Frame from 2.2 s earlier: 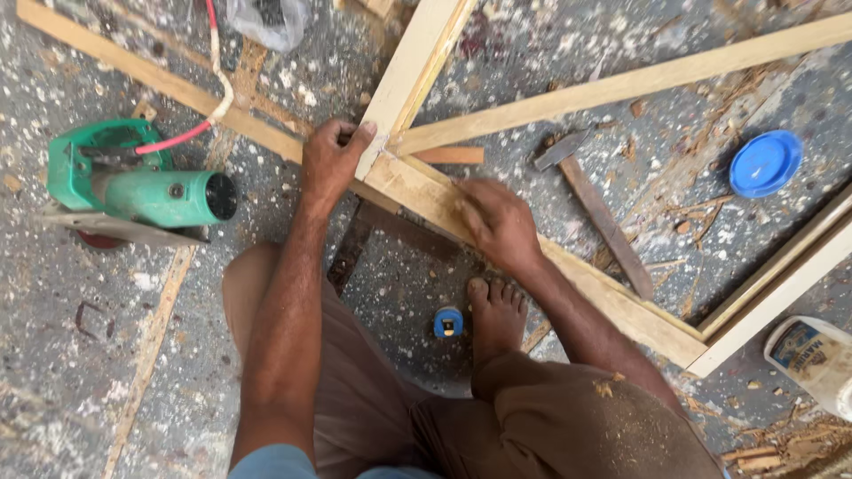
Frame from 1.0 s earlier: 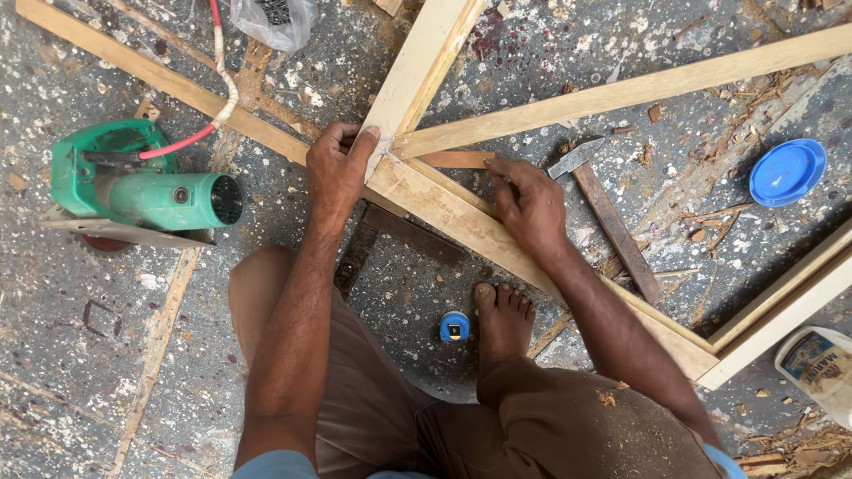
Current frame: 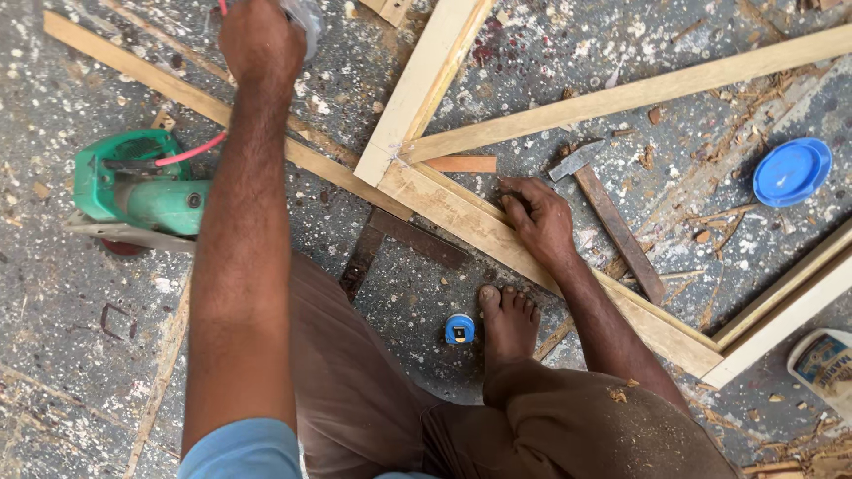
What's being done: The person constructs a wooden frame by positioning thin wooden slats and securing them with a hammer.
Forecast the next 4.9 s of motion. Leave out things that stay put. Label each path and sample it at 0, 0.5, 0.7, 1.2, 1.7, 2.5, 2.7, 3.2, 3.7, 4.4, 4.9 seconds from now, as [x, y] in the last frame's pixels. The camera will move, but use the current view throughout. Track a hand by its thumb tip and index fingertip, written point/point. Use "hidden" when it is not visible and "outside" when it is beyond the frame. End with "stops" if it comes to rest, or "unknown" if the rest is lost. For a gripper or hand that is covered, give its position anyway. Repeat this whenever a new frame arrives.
hammer with wooden handle: [610, 220] [610, 220] [610, 220] [610, 220] [610, 220] [610, 220] [607, 213] [606, 212] [617, 221] [619, 223] [504, 191]
small metal nail: hidden hidden hidden [277, 141] [384, 147] [403, 151] [404, 149] [403, 151] [408, 150] stops
left hand: [286, 22]/[273, 13] [280, 12]/[279, 13] [285, 12]/[282, 16] [307, 134]/[298, 128] [379, 147]/[380, 139] [399, 152]/[397, 145] [401, 153]/[397, 144] [401, 154]/[398, 144] [401, 152]/[400, 144] stops
right hand: [508, 198]/[504, 185] [509, 199]/[503, 187] [510, 197]/[504, 186] [511, 191]/[505, 181] [517, 188]/[512, 178] [628, 214]/[623, 207] [609, 223]/[618, 210] [596, 228]/[619, 196] [605, 236]/[626, 211] [610, 247]/[631, 232] [509, 211]/[516, 176]

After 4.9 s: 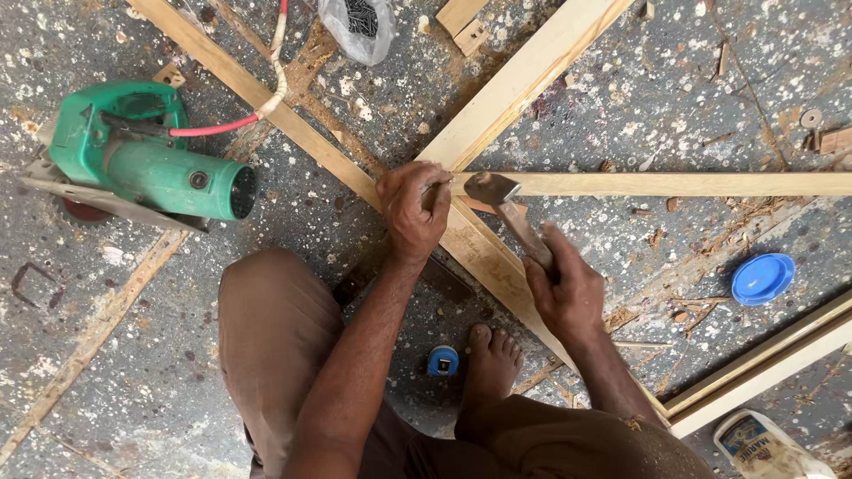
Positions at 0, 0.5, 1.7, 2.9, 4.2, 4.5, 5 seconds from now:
hammer with wooden handle: [530, 241] [508, 223] [519, 242] [506, 222] [515, 220] [515, 219] [507, 209]
left hand: [447, 178]/[442, 168] [444, 176]/[432, 165] [432, 180]/[402, 154] [438, 178]/[415, 154] stops
right hand: [529, 260]/[545, 230] [511, 247]/[512, 227] [521, 258]/[526, 249] [513, 228]/[512, 215] [519, 227]/[513, 210] [514, 228]/[509, 210] [509, 229]/[508, 211]

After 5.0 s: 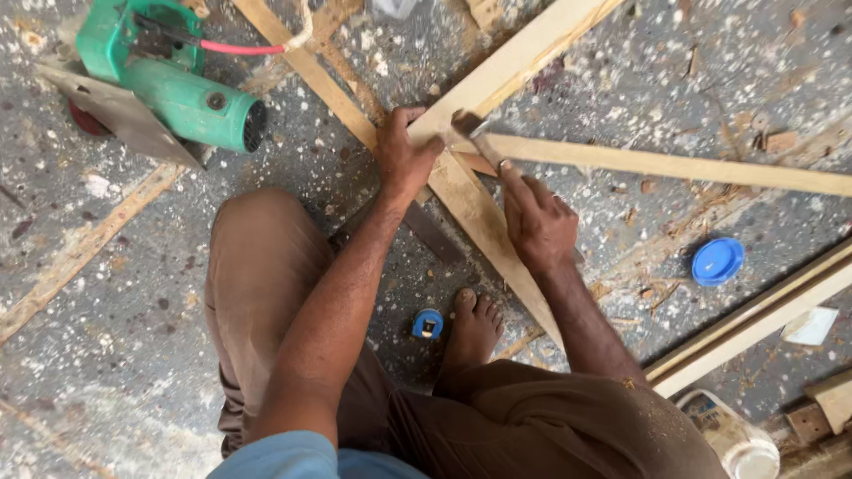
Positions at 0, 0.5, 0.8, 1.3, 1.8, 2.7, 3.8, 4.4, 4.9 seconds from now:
hammer with wooden handle: [503, 168] [498, 175] [499, 167] [576, 245] stops
small metal nail: hidden hidden hidden hidden hidden hidden hidden [418, 130] [437, 131]
left hand: [438, 140]/[416, 114] [438, 142]/[417, 114] [438, 142]/[421, 116] [436, 128]/[417, 110] [385, 13]/[384, 3] outside outside [415, 124]/[422, 115] [437, 133]/[438, 118]
right hand: [503, 188]/[504, 170] [512, 193]/[507, 174] [510, 195]/[506, 168] [573, 262]/[586, 237] stops

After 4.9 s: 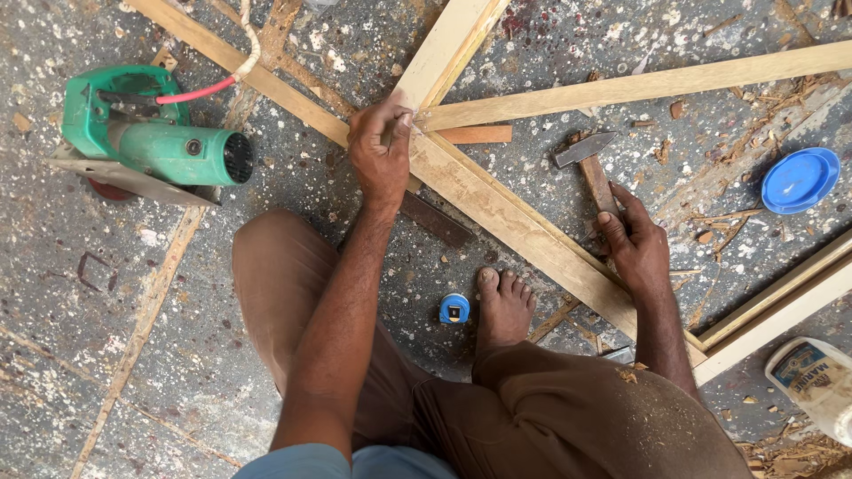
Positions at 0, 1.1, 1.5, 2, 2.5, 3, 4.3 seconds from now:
hammer with wooden handle: [604, 202] [605, 203] [605, 200] [597, 209] [487, 157] [486, 146] [489, 159]
right hand: [603, 216]/[613, 188] [601, 216]/[614, 189] [601, 216]/[615, 189] [584, 230]/[619, 184] [491, 175]/[490, 152] [497, 167]/[493, 151] [494, 164]/[490, 156]

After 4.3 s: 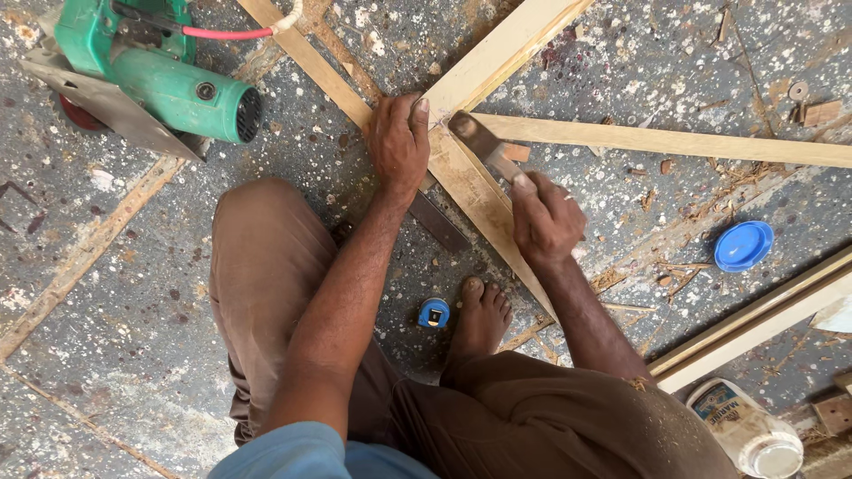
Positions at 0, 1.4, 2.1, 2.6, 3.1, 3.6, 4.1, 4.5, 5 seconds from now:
hammer with wooden handle: [511, 173] [503, 164] [509, 159] [508, 162] [604, 234] [603, 230] stops
left hand: [423, 102]/[419, 96] [421, 101]/[417, 97] [421, 100]/[418, 94] [420, 103]/[416, 100] outside outside outside outside [432, 105]/[426, 100]
right hand: [514, 178]/[513, 171] [515, 176]/[504, 160] [524, 177]/[510, 159] [524, 185]/[508, 156] [595, 248]/[610, 227] [598, 243]/[613, 221] stops

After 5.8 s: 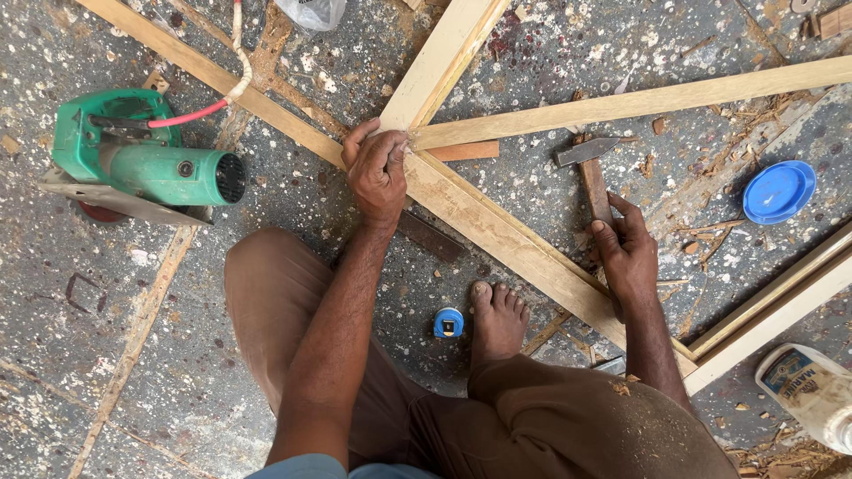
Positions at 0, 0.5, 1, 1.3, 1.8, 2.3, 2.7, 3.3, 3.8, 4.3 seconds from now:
hammer with wooden handle: [600, 208] [600, 208] [519, 199] [479, 184] [470, 178] [475, 177] [475, 170] stops
left hand: [401, 139]/[403, 131] [402, 140]/[404, 132] [409, 143]/[408, 138] [406, 147]/[385, 123] [405, 149]/[383, 123] [406, 146]/[384, 123] [389, 147]/[368, 126] [388, 138]/[377, 131] stops
right hand: [598, 225]/[609, 198] [597, 227]/[610, 199] [520, 215]/[527, 190] [487, 205]/[480, 177] [482, 200]/[472, 179] [491, 192]/[476, 174] [490, 192]/[486, 177] [495, 183]/[477, 168] [490, 184]/[480, 174] [501, 186]/[477, 169]

